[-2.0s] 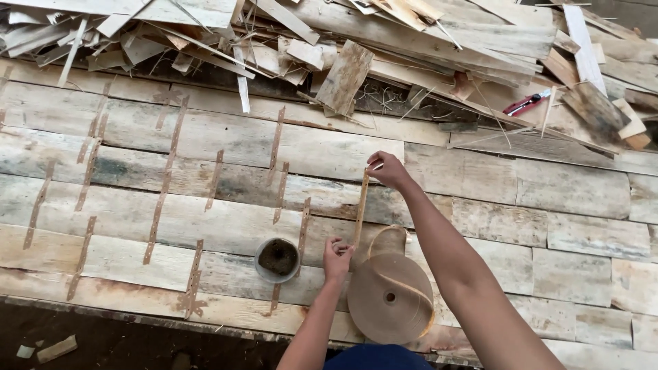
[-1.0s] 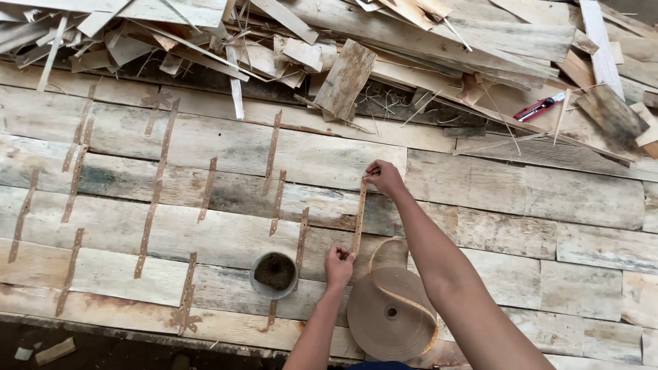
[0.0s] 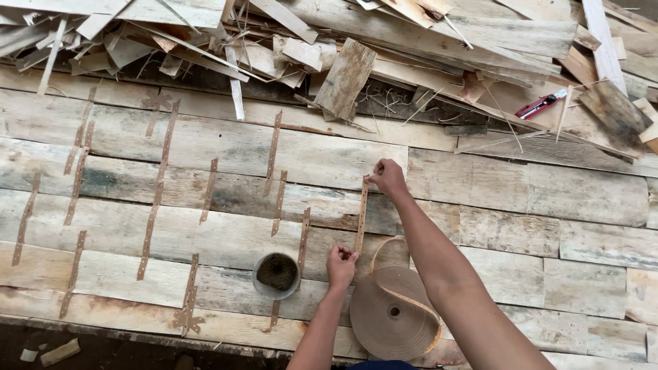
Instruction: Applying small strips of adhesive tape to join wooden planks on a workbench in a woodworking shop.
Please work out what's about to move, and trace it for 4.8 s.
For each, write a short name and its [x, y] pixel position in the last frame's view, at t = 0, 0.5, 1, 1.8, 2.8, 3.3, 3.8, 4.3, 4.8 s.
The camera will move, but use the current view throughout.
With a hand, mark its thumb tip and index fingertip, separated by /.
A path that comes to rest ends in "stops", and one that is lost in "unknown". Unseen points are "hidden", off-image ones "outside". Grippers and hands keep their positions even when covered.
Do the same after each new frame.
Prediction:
right hand: [367, 180]/[372, 175] [367, 174]/[373, 175] [363, 187]/[375, 177] [365, 187]/[370, 205] [361, 210]/[372, 221] [363, 220]/[371, 229] [360, 226]/[371, 229] [356, 234]/[371, 228] [358, 239]/[373, 227]

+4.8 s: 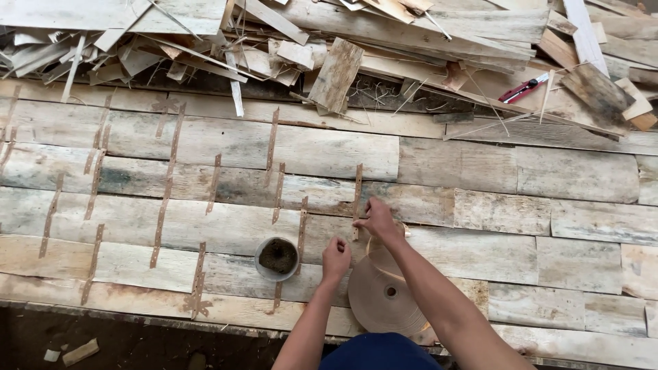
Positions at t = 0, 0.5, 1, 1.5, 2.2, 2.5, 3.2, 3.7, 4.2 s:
left hand: [344, 247]/[346, 248] [349, 254]/[353, 236] [353, 251]/[357, 229] [357, 252]/[357, 228] [357, 233]/[359, 214] [360, 226]/[357, 204] [353, 222]/[359, 204] [361, 237]/[364, 225] [350, 261]/[353, 254]
right hand: [353, 222]/[366, 211] [349, 231]/[362, 210] [350, 195]/[353, 176] [355, 194]/[354, 174] [357, 187]/[356, 171] [356, 186]/[356, 172] [370, 198]/[365, 185] [426, 227]/[432, 209] [432, 228]/[434, 221]

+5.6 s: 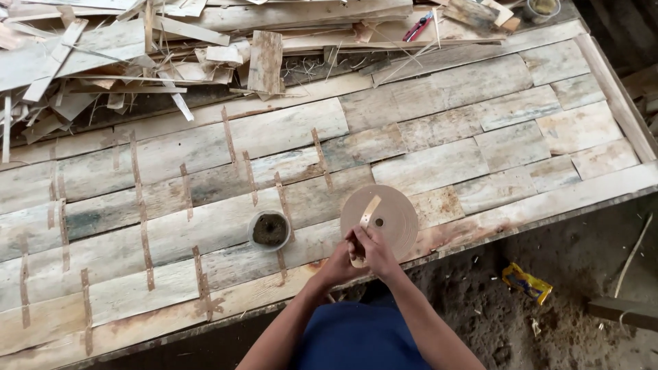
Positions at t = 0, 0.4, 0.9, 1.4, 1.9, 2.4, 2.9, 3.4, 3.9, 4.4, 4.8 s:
large brown tape roll: [379, 222] [376, 227] [371, 230] [369, 230] [365, 232] [367, 229] [365, 230] [363, 231] [363, 230] stops
left hand: [380, 269]/[369, 260] [338, 261]/[341, 256] [295, 239]/[305, 233] [278, 210]/[284, 203] [296, 196]/[300, 189] [310, 205]/[329, 211] [313, 217]/[310, 210] [245, 196]/[265, 191] [219, 195]/[238, 180] [231, 192]/[217, 179] [233, 189]/[214, 177]
right hand: [354, 224]/[345, 236] [357, 228]/[339, 244] [421, 198]/[401, 200] [473, 192]/[453, 195] [568, 230]/[542, 217] [322, 223]/[323, 250] [306, 245]/[310, 253] [313, 225]/[315, 235] [308, 219]/[312, 227] [307, 214]/[311, 218] [302, 217]/[311, 203]

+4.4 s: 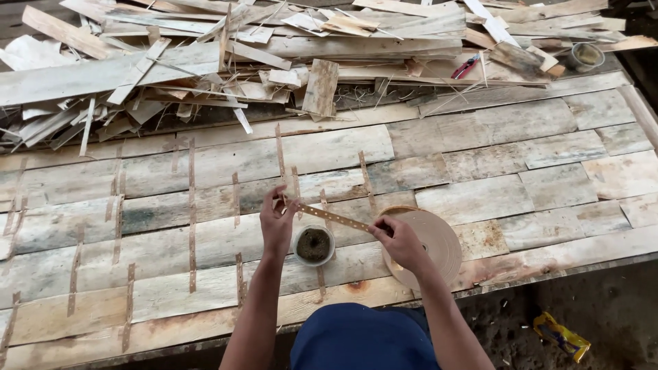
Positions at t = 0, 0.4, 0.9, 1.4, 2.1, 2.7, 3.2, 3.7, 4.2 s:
left hand: [296, 200]/[284, 187] [298, 198]/[282, 184] [321, 197]/[303, 180] [301, 194]/[285, 180] [268, 197]/[252, 188] [261, 196]/[245, 189] [258, 199]/[243, 193] [273, 198]/[261, 183] [333, 218]/[335, 192]
right hand: [368, 228]/[370, 233] [364, 231]/[370, 219] [325, 216]/[322, 216] [333, 213]/[329, 213] [349, 209]/[348, 207] [353, 205]/[351, 203] [351, 206]/[350, 204] [345, 210]/[344, 206] [330, 223]/[330, 218]

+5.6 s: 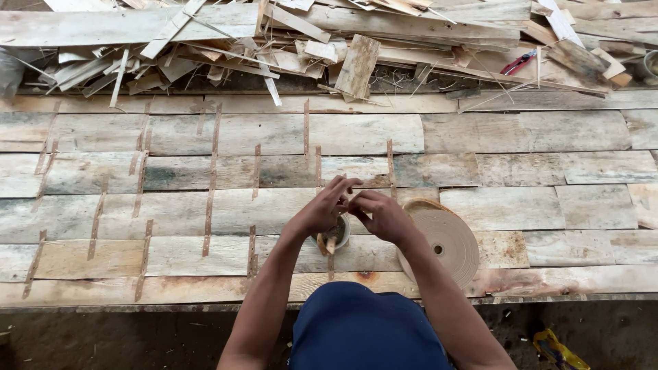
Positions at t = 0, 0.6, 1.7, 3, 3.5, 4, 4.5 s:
second perforated brown tape strip: hidden [326, 232] [336, 221] [316, 234] stops
left hand: [348, 207]/[364, 182] [332, 204]/[336, 175] [337, 206]/[339, 178] [333, 245]/[336, 224] [335, 260]/[333, 228] stops
right hand: [350, 212]/[351, 212] [382, 190]/[394, 162] [341, 210]/[338, 206] [335, 234]/[333, 238] [335, 234]/[333, 243] [336, 234]/[333, 245] [337, 232]/[338, 245]

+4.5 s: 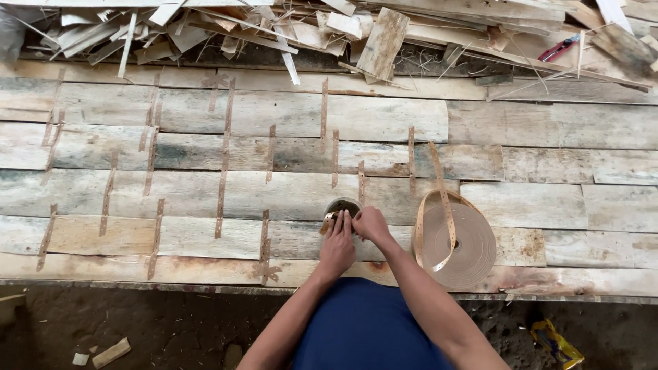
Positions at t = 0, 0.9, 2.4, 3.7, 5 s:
second perforated brown tape strip: [331, 217] [356, 222] [467, 203] [448, 196] [500, 189]
left hand: [349, 248]/[347, 214] [351, 244]/[348, 213] [454, 206]/[461, 197] [452, 199]/[438, 181] [503, 186]/[482, 163]
right hand: [355, 220]/[356, 233] [375, 224]/[374, 229] [486, 204]/[487, 207] [444, 201]/[453, 196] [507, 184]/[517, 170]

